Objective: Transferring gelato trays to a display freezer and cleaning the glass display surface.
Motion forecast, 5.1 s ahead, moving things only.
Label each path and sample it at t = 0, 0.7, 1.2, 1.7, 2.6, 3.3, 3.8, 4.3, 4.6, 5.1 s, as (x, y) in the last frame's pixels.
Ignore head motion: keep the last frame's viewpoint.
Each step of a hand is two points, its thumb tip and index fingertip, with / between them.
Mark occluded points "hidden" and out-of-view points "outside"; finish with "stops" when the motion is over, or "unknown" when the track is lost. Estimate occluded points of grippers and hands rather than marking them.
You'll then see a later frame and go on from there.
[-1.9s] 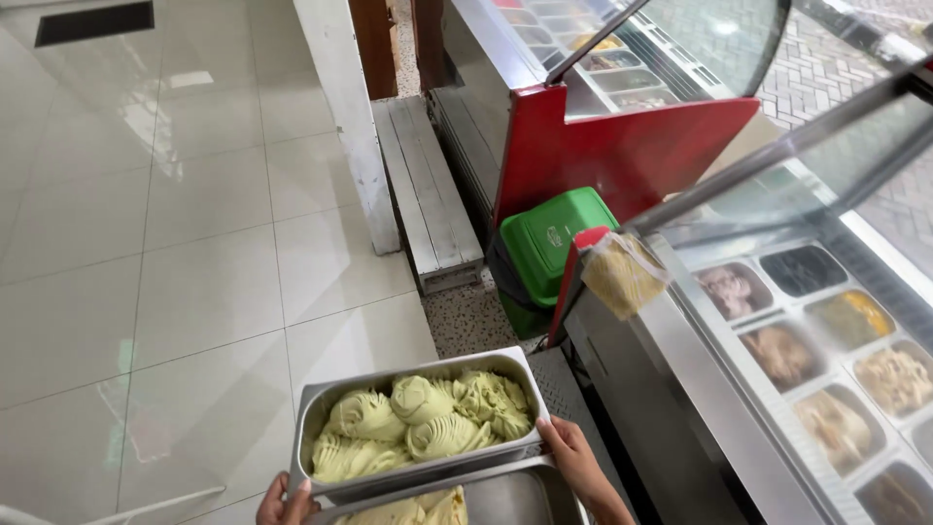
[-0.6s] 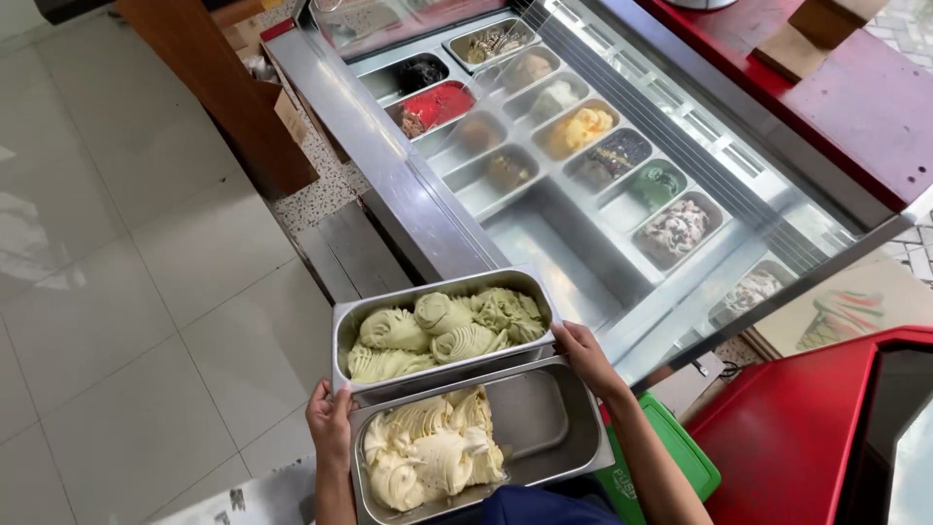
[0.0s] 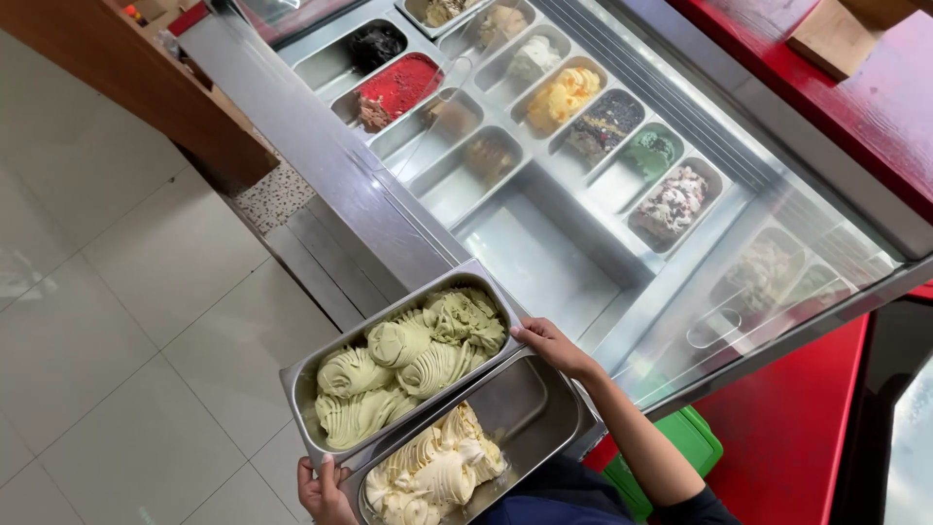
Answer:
steel tray of green gelato: (405, 365) (406, 363) (409, 359) (413, 359) (428, 295) (582, 216) (533, 190) (513, 206) stops
steel tray of cream gelato: (469, 452) (465, 451) (469, 436) (473, 429) (475, 396) (441, 338) (446, 313) (441, 315) stops
clear sliding freezer door with handle: (627, 233) (624, 233) (532, 166) (426, 100) (380, 41) stops
left hand: (325, 455)/(326, 465) (323, 450)/(322, 457) (329, 448)/(327, 455) (336, 451)/(334, 455) (345, 359)/(343, 364) (335, 275)/(333, 293) (343, 246)/(337, 269) (344, 244)/(335, 269) (341, 242)/(331, 268) (335, 242)/(329, 269)
right hand: (514, 329)/(511, 345) (677, 311)/(730, 347) (605, 221)/(638, 270) (467, 120)/(527, 153) (398, 255)/(430, 251) (572, 196)/(592, 208) (557, 182)/(555, 211) (549, 205)/(528, 227) (547, 206)/(523, 235) (538, 206)/(531, 229)

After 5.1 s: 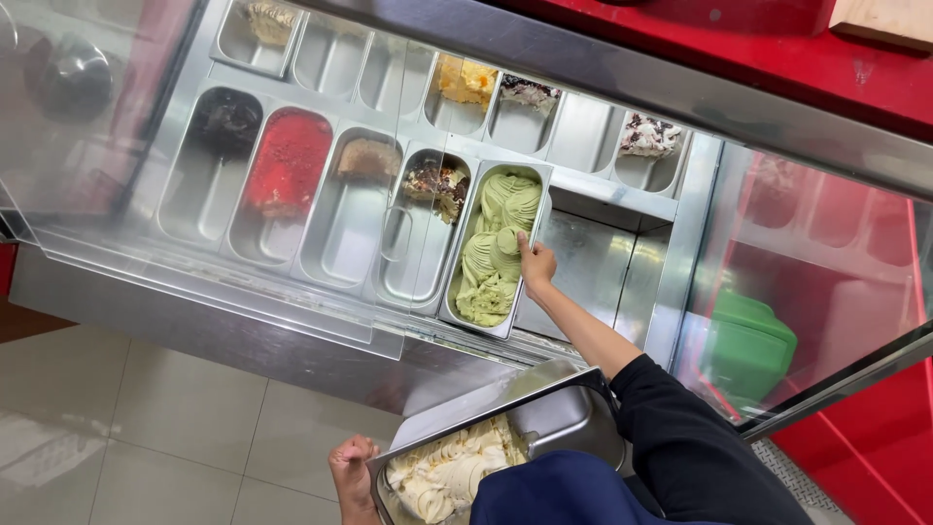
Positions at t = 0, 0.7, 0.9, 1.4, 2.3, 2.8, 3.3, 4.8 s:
steel tray of cream gelato: (493, 448) (478, 422) (482, 419) (532, 436) (667, 252) (596, 225) (602, 240) outside
left hand: (349, 452)/(359, 462) (346, 457)/(356, 464) (346, 458)/(357, 466) (376, 412)/(372, 427) (408, 348)/(371, 346) (412, 358)/(354, 373) (417, 360)/(357, 375) outside
right hand: (519, 232)/(523, 257) (517, 231)/(517, 254) (529, 226)/(513, 256) (481, 316)/(519, 337) (627, 235)/(642, 248) (588, 236)/(593, 258) (593, 244)/(597, 275) outside

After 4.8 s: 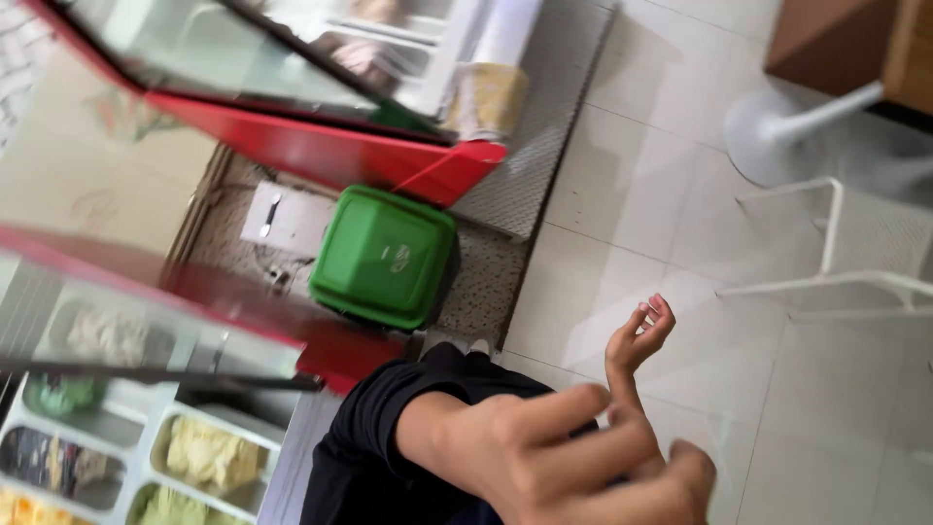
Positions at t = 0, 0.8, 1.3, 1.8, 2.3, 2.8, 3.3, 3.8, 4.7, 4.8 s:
yellow patterned cloth: (488, 102) (488, 102) (488, 102) (488, 102) (488, 102) (488, 102) outside outside (410, 17) (395, 26)
left hand: (646, 442)/(626, 448) (414, 38)/(381, 62) (394, 23)/(387, 65) outside outside outside outside outside outside outside
right hand: (641, 306)/(653, 298) (664, 6)/(660, 11) outside outside outside outside outside outside outside outside

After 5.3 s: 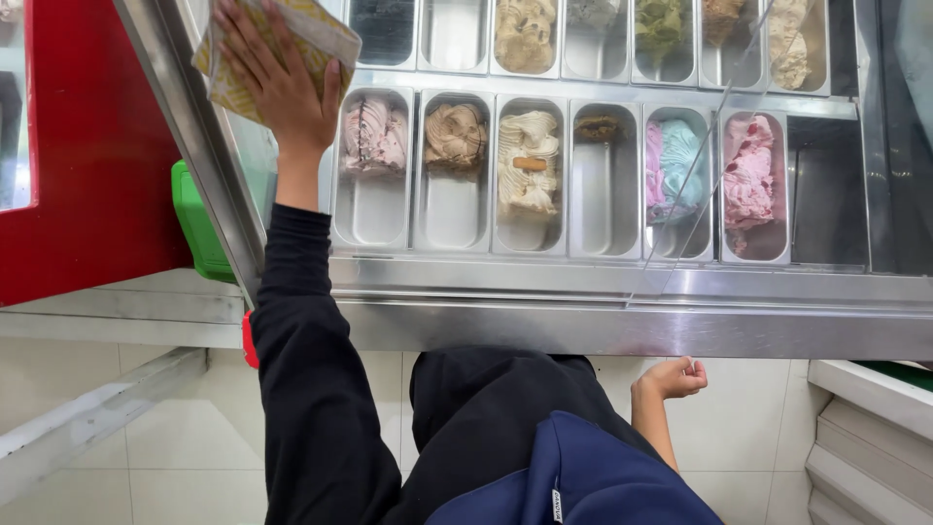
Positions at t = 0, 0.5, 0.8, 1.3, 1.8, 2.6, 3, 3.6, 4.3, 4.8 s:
yellow patterned cloth: (277, 55) (593, 94) (587, 231) (320, 220) (259, 224) (594, 263) (562, 272) (281, 297) (571, 316) (553, 317)
clear sliding freezer door: (459, 131) (459, 131) (459, 131) (459, 131) (457, 149) (818, 237) (832, 216) stops
left hand: (328, 64)/(263, 18) (624, 151)/(632, 82) (589, 274)/(622, 231) (362, 234)/(328, 202) (281, 230)/(256, 223) (604, 272)/(601, 265) (571, 295)/(588, 265) (316, 301)/(284, 278) (562, 359)/(558, 290) (534, 356)/(534, 287)
right hand: (690, 362)/(696, 363) (676, 362)/(678, 361) (663, 393)/(665, 391) (634, 391)/(636, 393) (635, 427)/(635, 427) (653, 438)/(651, 438) (672, 428)/(682, 431) (696, 373)/(706, 370) (563, 322)/(579, 292) (566, 340)/(573, 307)

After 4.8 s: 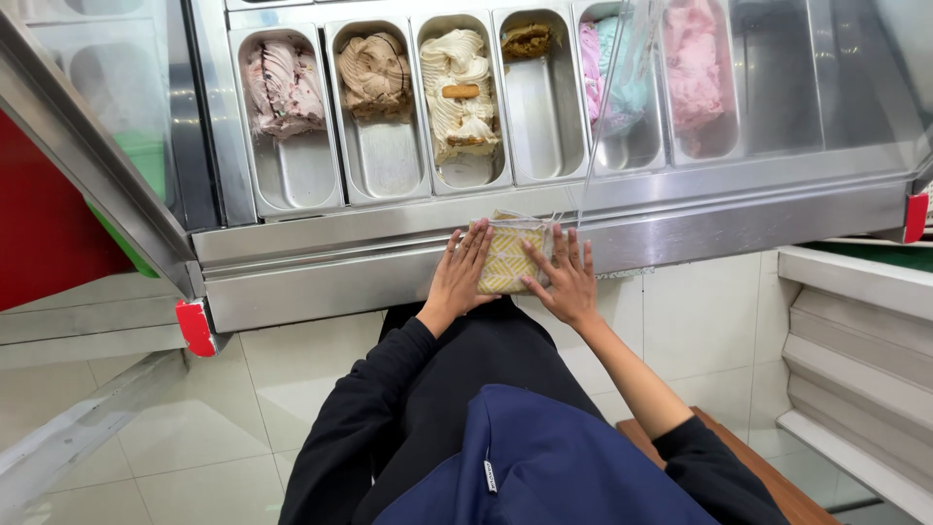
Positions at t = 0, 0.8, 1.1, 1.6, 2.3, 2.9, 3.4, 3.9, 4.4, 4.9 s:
yellow patterned cloth: (512, 257) (322, 292) (322, 292) (322, 292) (323, 296) (421, 228) (324, 191) (209, 223) (448, 216) (308, 221)
clear sliding freezer door: (765, 95) (800, 68) (806, 43) (798, 8) (531, 45) (509, 35) (508, 35) (439, 55) (461, 44) (461, 44)
left hand: (499, 299)/(486, 228) (334, 344)/(254, 321) (366, 347)/(296, 334) (354, 362)/(283, 365) (334, 281)/(267, 284) (415, 201)/(359, 232) (286, 179)/(308, 187) (184, 225)/(203, 227) (473, 213)/(426, 209) (271, 200)/(221, 215)
right hand: (526, 277)/(528, 242) (595, 176)/(598, 172) (599, 176)/(601, 178) (573, 184)/(572, 185) (320, 242)/(312, 226) (611, 198)/(625, 181) (576, 184)/(581, 172) (569, 176)/(573, 165) (598, 180)/(604, 169) (617, 187)/(629, 169)

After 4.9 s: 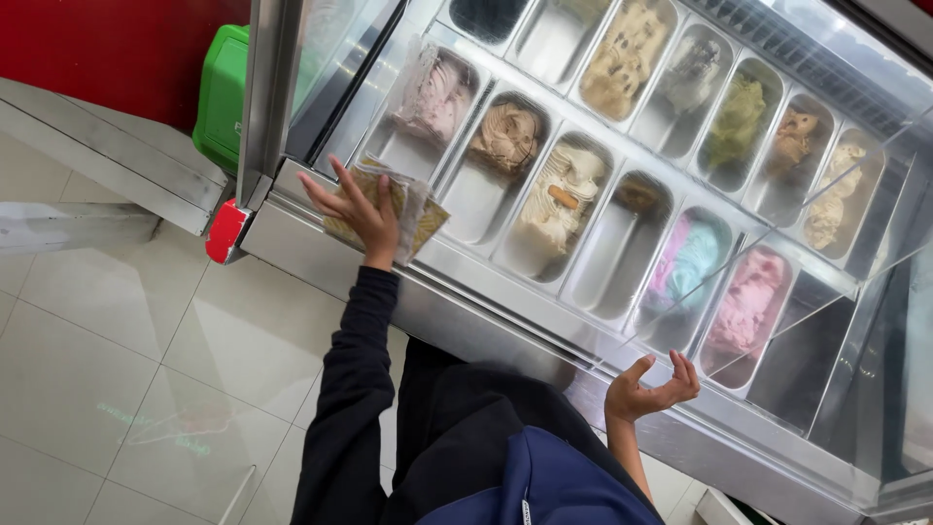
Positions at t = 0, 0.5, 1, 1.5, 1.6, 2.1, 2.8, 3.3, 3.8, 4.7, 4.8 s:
yellow patterned cloth: (391, 210) (370, 210) (421, 283) (490, 293) (471, 286) (332, 220) (319, 252) (324, 245) (324, 244) (317, 238) (317, 237)
left hand: (379, 177)/(331, 160) (346, 176)/(352, 179) (461, 276)/(405, 255) (484, 271)/(458, 268) (464, 263)/(438, 262) (323, 190)/(301, 193) (296, 248)/(277, 243) (300, 245)/(287, 242) (301, 247)/(287, 242) (295, 241)/(282, 236) (294, 242)/(281, 236)
right hand: (652, 359)/(671, 353) (632, 345)/(647, 336) (654, 357)/(673, 350) (664, 363)/(679, 357) (658, 361)/(674, 355) (605, 335)/(615, 328) (448, 334)/(442, 289) (500, 346)/(493, 310) (435, 327)/(420, 282) (495, 355)/(485, 308) (486, 352)/(477, 303)

